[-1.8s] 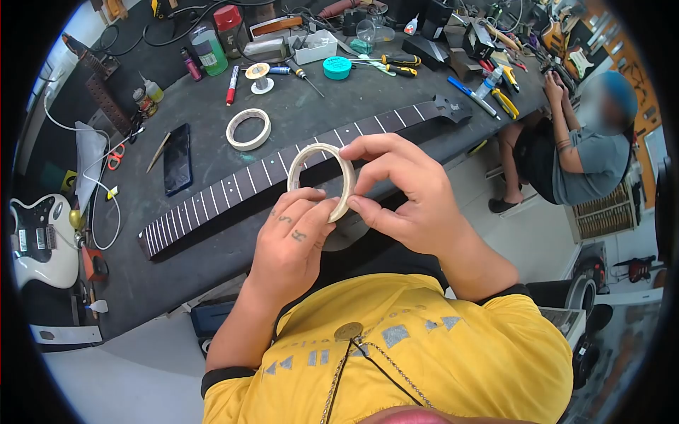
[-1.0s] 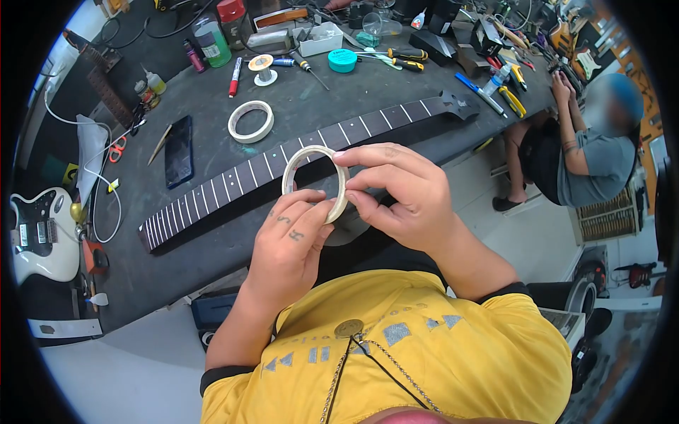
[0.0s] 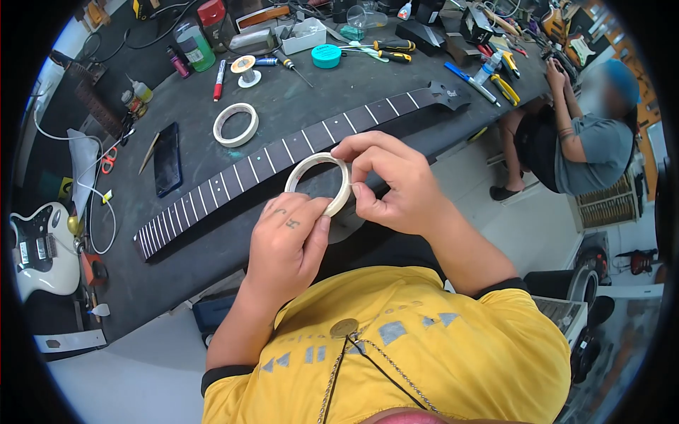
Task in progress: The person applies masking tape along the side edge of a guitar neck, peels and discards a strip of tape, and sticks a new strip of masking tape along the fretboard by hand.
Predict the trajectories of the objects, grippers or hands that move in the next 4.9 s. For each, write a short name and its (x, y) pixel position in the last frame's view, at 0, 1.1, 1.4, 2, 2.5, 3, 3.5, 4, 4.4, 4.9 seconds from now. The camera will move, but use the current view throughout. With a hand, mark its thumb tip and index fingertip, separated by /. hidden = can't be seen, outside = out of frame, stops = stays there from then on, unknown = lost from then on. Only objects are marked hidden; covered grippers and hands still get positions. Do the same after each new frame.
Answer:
masking tape roll: (318, 185) (145, 260) (145, 255) (135, 261) (165, 227) (286, 138) (287, 158) (297, 147) (306, 137) (252, 112)
strip of masking tape: hidden (273, 188) (260, 195) (255, 189) (329, 206) (337, 212) (349, 221) (366, 235) (366, 223) (365, 203)
left hand: (324, 222)/(329, 206) (154, 273)/(149, 272) (153, 271)/(150, 273) (146, 268)/(143, 271) (179, 250)/(171, 239) (306, 187)/(315, 159) (311, 202)/(309, 181) (304, 162)/(313, 167) (315, 167)/(323, 170) (250, 124)/(254, 94)
right hand: (354, 186)/(361, 178) (439, 105)/(443, 105) (440, 105)/(446, 107) (440, 104)/(446, 105) (489, 168)/(490, 168) (360, 185)/(367, 157) (325, 190)/(329, 180) (323, 164)/(325, 154) (327, 173)/(330, 162) (355, 151)/(364, 129)

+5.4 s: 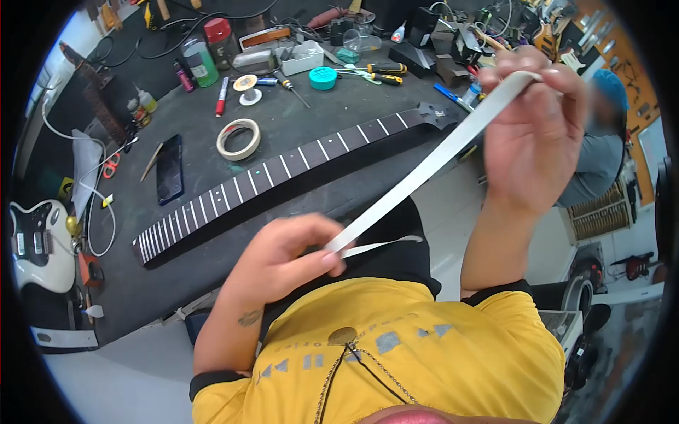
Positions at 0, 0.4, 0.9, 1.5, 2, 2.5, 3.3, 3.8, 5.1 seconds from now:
strip of masking tape: (408, 185) (326, 184) (271, 192) (253, 202) (248, 204) stops
left hand: (336, 259)/(343, 245) (169, 280)/(169, 271) (143, 270)/(141, 265) (144, 267)/(132, 260) (144, 267)/(133, 264) (144, 266)/(133, 263) (145, 265)/(138, 259) stops
right hand: (543, 91)/(544, 71) (468, 113)/(470, 108) (433, 122)/(436, 120) stops

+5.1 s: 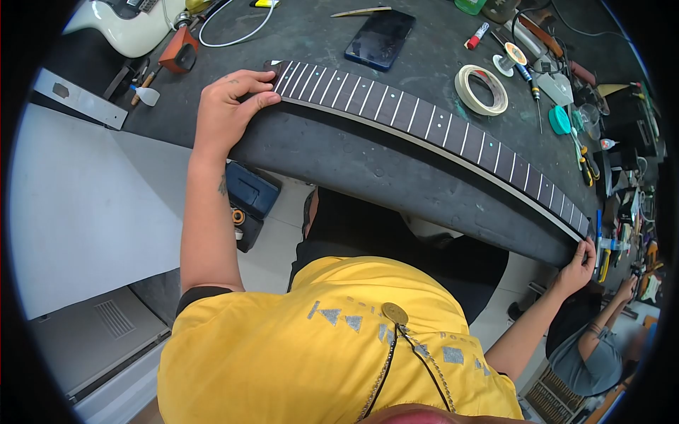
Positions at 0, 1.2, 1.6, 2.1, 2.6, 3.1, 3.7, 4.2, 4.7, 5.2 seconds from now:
left hand: (274, 96)/(271, 86) (277, 97)/(271, 85) (279, 98)/(269, 88) (287, 100)/(271, 88) (290, 100)/(272, 87) (293, 101)/(268, 89) (299, 102)/(285, 72) (302, 103)/(290, 73) (308, 104)/(304, 69) (313, 104)/(310, 70)

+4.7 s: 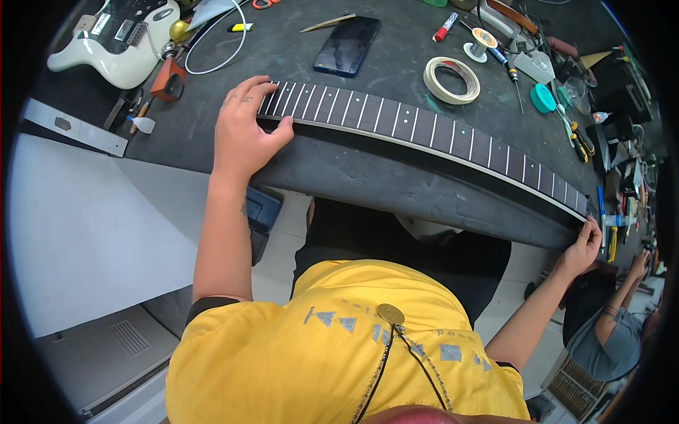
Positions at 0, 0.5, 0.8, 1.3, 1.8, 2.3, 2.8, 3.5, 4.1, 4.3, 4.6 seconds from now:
left hand: (281, 118)/(273, 87) (285, 118)/(279, 87) (292, 119)/(283, 88) (300, 120)/(292, 89) (309, 121)/(307, 89) (319, 122)/(315, 91) (329, 120)/(326, 92) (334, 125)/(335, 98) (351, 127)/(357, 101) (362, 129)/(370, 102) (378, 130)/(389, 105)

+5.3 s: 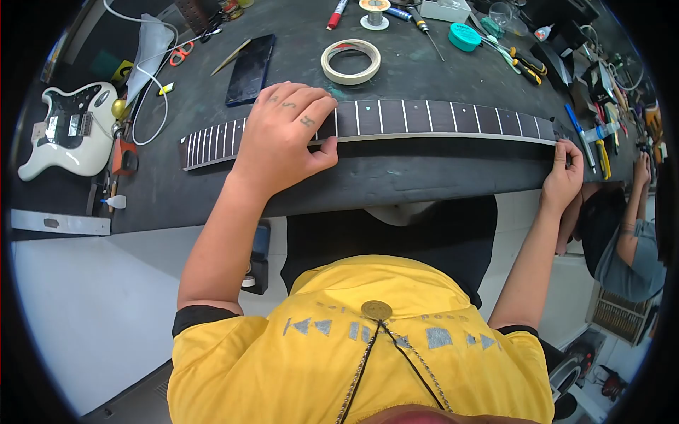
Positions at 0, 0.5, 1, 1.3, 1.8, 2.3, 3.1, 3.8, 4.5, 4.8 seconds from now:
strip of masking tape: (350, 139) (361, 138) (386, 136) (399, 136) (409, 136) (408, 138) (412, 137) (439, 135) (465, 136) (480, 136)
left hand: (321, 135)/(332, 103) (342, 132)/(356, 104) (367, 130)/(390, 102) (382, 129)/(406, 101) (397, 129)/(418, 100) (394, 133)/(413, 101) (400, 129)/(419, 105) (426, 129)/(449, 106) (457, 129)/(481, 110) (471, 130)/(494, 111)
right hand: (560, 142)/(558, 144) (561, 141)/(559, 144) (560, 141)/(558, 144) (558, 141)/(558, 144) (560, 145)/(560, 149) (561, 161)/(561, 165) (559, 147)/(559, 152) (558, 144)/(559, 147) stops

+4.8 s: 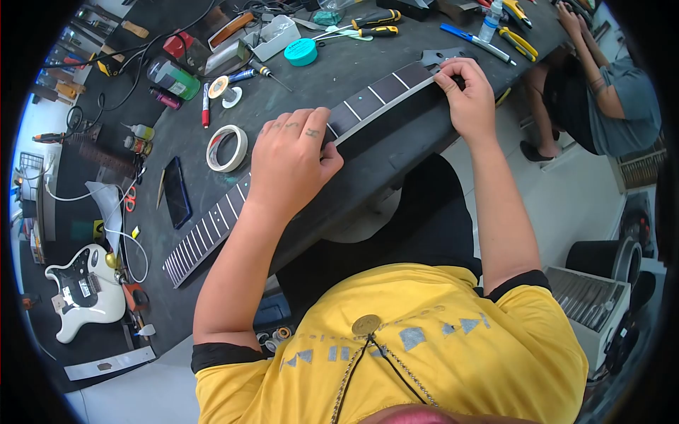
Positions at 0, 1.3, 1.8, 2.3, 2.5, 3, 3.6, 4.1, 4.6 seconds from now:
strip of masking tape: (341, 139) (389, 104) (404, 95) (419, 86) (420, 86) (431, 81) (251, 215) (264, 170) (267, 163)
guitar neck: (335, 123) (335, 123) (335, 123) (335, 123) (335, 123) (335, 123) (325, 143) (269, 200) (259, 190)
left hand: (322, 144)/(324, 116) (365, 116)/(366, 86) (382, 104)/(383, 76) (401, 93)/(400, 70) (403, 90)/(402, 66) (421, 82)/(413, 63) (429, 77)/(417, 62) (432, 88)/(421, 73) (434, 111)/(433, 74)
right hand: (437, 76)/(443, 75) (435, 75)/(443, 76) (436, 76)/(444, 76) (437, 77)/(445, 76) (437, 77)/(445, 76) (437, 77)/(447, 76) (443, 84)/(451, 70) (452, 88)/(465, 58) (447, 97)/(447, 77)

